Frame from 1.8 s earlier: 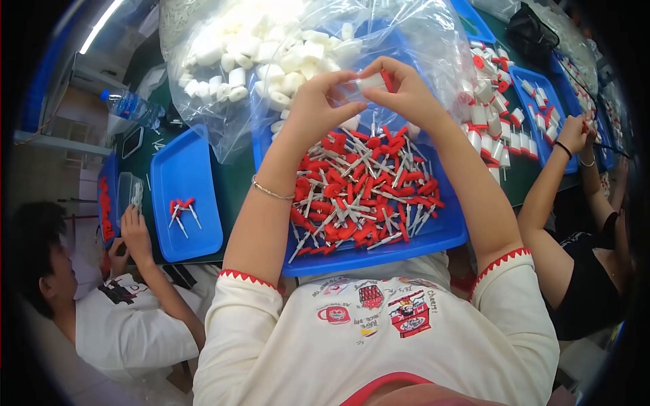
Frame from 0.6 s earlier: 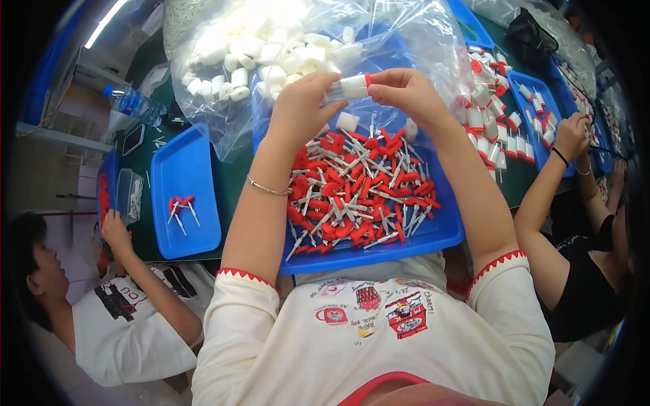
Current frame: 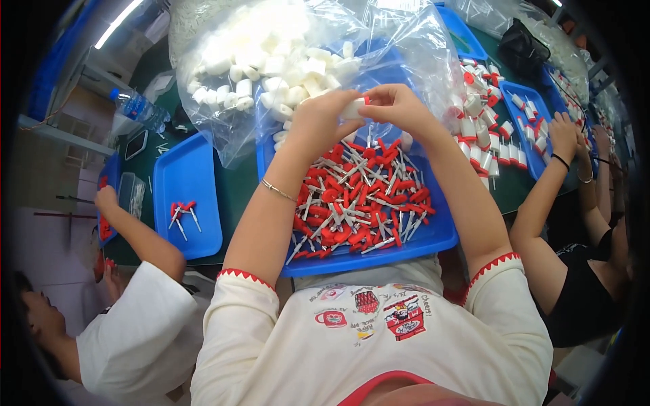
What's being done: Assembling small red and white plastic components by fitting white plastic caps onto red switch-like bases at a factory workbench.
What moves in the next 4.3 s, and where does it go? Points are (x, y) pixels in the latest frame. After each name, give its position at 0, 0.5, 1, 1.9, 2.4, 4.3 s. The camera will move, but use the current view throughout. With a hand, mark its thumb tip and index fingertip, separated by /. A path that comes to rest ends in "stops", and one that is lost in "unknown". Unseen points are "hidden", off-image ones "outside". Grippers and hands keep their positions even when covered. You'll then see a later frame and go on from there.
red base with white stem: (367, 103) (516, 115) hidden hidden hidden hidden
red base with white stem: hidden hidden hidden (383, 118) (391, 83) (390, 92)
white foam cylinder: (349, 136) (349, 136) (349, 136) (362, 139) (363, 126) (353, 101)
left hand: (360, 120)/(357, 97) (347, 139)/(341, 127) (346, 142)/(348, 124) (363, 135)/(357, 123) (365, 121)/(371, 102) (373, 106)/(373, 89)
right hand: (362, 110)/(359, 102) (507, 108)/(517, 110) (397, 101)/(392, 95) (382, 108)/(376, 109) (386, 89)/(380, 73) (387, 93)/(382, 80)

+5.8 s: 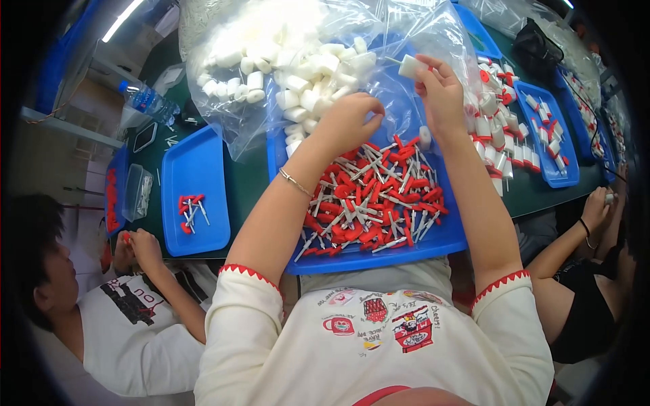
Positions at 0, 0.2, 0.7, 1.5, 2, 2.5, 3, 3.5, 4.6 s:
red base with white stem: (429, 71) (423, 76) (421, 79) (403, 97) (404, 95) (396, 98) (391, 101) (391, 98) (430, 67)
white foam cylinder: (412, 68) (406, 74) (407, 81) (393, 101) (393, 100) (388, 104) (381, 108) (379, 105) (413, 62)
clear plastic cap: hidden hidden hidden (378, 107) (378, 109) (373, 110) (361, 114) (361, 111) (405, 60)
left hand: (378, 115)/(379, 111) (374, 104)/(374, 96) (375, 107)/(374, 96) (380, 120)/(378, 98) (390, 120)/(378, 104) (384, 127)/(373, 106) (375, 128)/(368, 106) (375, 126)/(364, 105) (383, 136)/(344, 87)
right hand: (419, 69)/(416, 56) (410, 74)/(408, 65) (401, 78)/(402, 72) (389, 99)/(385, 94) (389, 98)/(385, 93) (384, 100)/(380, 97) (375, 106)/(374, 98) (373, 102)/(372, 96) (439, 66)/(431, 54)

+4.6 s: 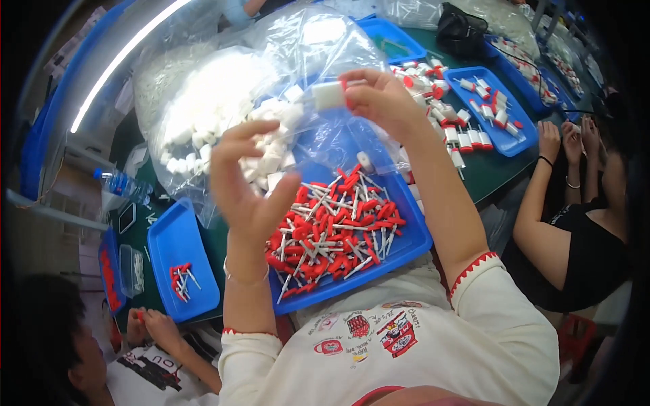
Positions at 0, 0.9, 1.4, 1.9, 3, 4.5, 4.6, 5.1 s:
white foam cylinder: hidden hidden hidden hidden hidden hidden (259, 169) (279, 165)
clear plastic bag of transparent caps: (335, 76) (335, 76) (335, 76) (310, 44) (315, 79) (332, 102) stops
right hand: (352, 91)/(344, 82) (411, 56)/(416, 40) (303, 35)/(329, 18) outside/(343, 1) (308, 25)/(306, 27) (316, 166)/(312, 158) (316, 168)/(309, 162) (311, 188)/(304, 181)

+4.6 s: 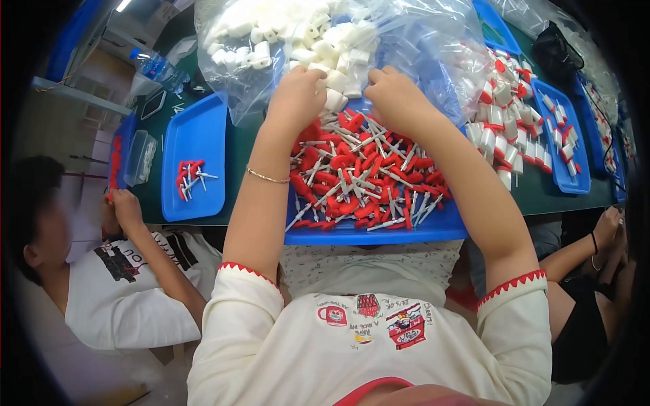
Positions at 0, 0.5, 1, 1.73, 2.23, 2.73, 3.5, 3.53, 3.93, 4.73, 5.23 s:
red base with white stem: hidden hidden (383, 78) (377, 75) (370, 82) (369, 83) (425, 63) (423, 63) (432, 60) (409, 70) (405, 74)
white foam cylinder: (320, 86) (346, 88) (319, 76) (341, 83) (350, 86) (351, 88) (407, 57) (407, 56) (412, 58) (390, 71) (387, 77)
clear plastic cap: hidden hidden hidden hidden hidden hidden hidden hidden (353, 67) (356, 77) (355, 81)
left hand: (325, 93)/(324, 79) (350, 92)/(343, 81) (344, 85)/(322, 76) (358, 92)/(349, 74) (365, 98)/(358, 79) (368, 95)/(361, 87) (380, 125)/(374, 107) (382, 124)/(376, 107) (343, 74)/(349, 57) (361, 79)/(363, 65) (361, 79)/(360, 66)
right hand: (381, 108)/(376, 99) (370, 125)/(364, 115) (387, 76)/(378, 68) (380, 79)/(366, 60) (375, 90)/(366, 70) (374, 94)/(365, 74) (402, 64)/(407, 49) (402, 64)/(406, 48) (401, 63)/(404, 49) (383, 76)/(383, 62) (382, 76)/(380, 65)

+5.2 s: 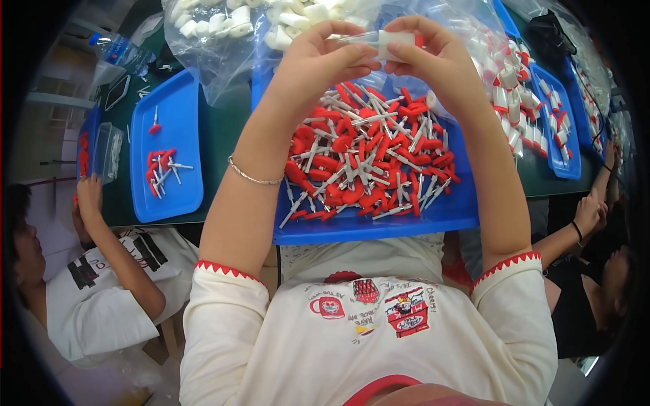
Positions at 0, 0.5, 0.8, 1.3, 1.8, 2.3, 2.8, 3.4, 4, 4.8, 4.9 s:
red base with white stem: (418, 45) (410, 49) (399, 43) (386, 59) (551, 39) hidden hidden hidden hidden hidden hidden
white foam cylinder: (396, 46) (390, 54) (378, 45) (368, 61) (539, 29) hidden hidden hidden hidden hidden hidden
clear plastic cap: (357, 48) (354, 55) (346, 50) (358, 61) (533, 24) hidden hidden hidden hidden hidden hidden
red base with white stem: hidden hidden hidden hidden hidden hidden hidden (375, 43) (384, 30) (404, 56) (407, 53)
white foam cylinder: hidden hidden hidden hidden hidden hidden (327, 76) (325, 35) (353, 57) (389, 72) (391, 62)
left hand: (368, 47)/(363, 32) (367, 54)/(363, 43) (358, 50)/(351, 38) (372, 62)/(364, 47) (328, 34)/(333, 28) (324, 72)/(336, 60) (326, 72)/(326, 64) (319, 30)/(319, 28) (349, 41)/(354, 40) (388, 47)/(376, 48) (373, 36)/(364, 42)
right hand: (392, 45)/(387, 32) (388, 53)/(379, 42) (401, 43)/(394, 31) (389, 58)/(383, 47) (547, 43)/(545, 33) (533, 59)/(537, 54) (381, 107)/(379, 103) (373, 66)/(366, 46) (378, 43)/(384, 26) (392, 64)/(383, 50) (394, 58)/(390, 50)

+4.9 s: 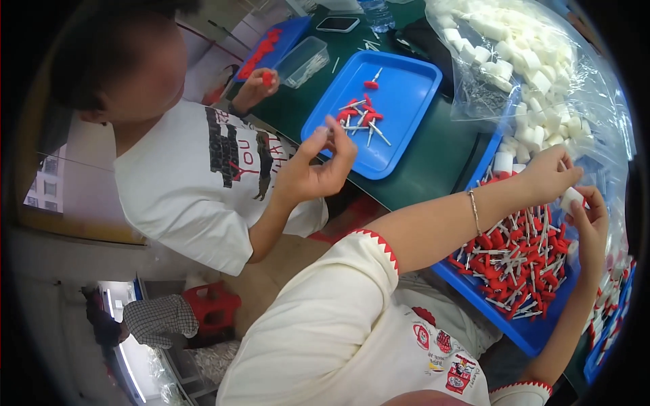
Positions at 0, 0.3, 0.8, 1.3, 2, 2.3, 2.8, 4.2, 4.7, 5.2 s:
red base with white stem: (584, 203) (573, 206) (569, 203) (566, 212) (591, 211) (611, 211) (600, 209) (590, 208) stops
white foam cylinder: (572, 200) (562, 207) hidden hidden (581, 203) (602, 201) (590, 197) (579, 201) stops
clear plastic cap: hidden hidden hidden hidden hidden hidden (576, 182) (562, 182) stops
left hand: (577, 176)/(568, 171) (566, 181)/(558, 175) (551, 202)/(549, 194) (549, 195)/(546, 187) (577, 191)/(573, 178) (572, 155)/(565, 149) (580, 178)/(578, 176) (569, 198)/(571, 183) (572, 196)/(574, 179) (571, 196)/(572, 176)
right hand: (576, 200)/(576, 191) (565, 202)/(566, 201) (561, 203)/(564, 199) (558, 209)/(565, 200) (574, 205)/(584, 198) (597, 200)/(602, 192) (586, 199)/(590, 180) (576, 202)/(577, 190) (583, 197)/(582, 184) (579, 201)/(581, 190)

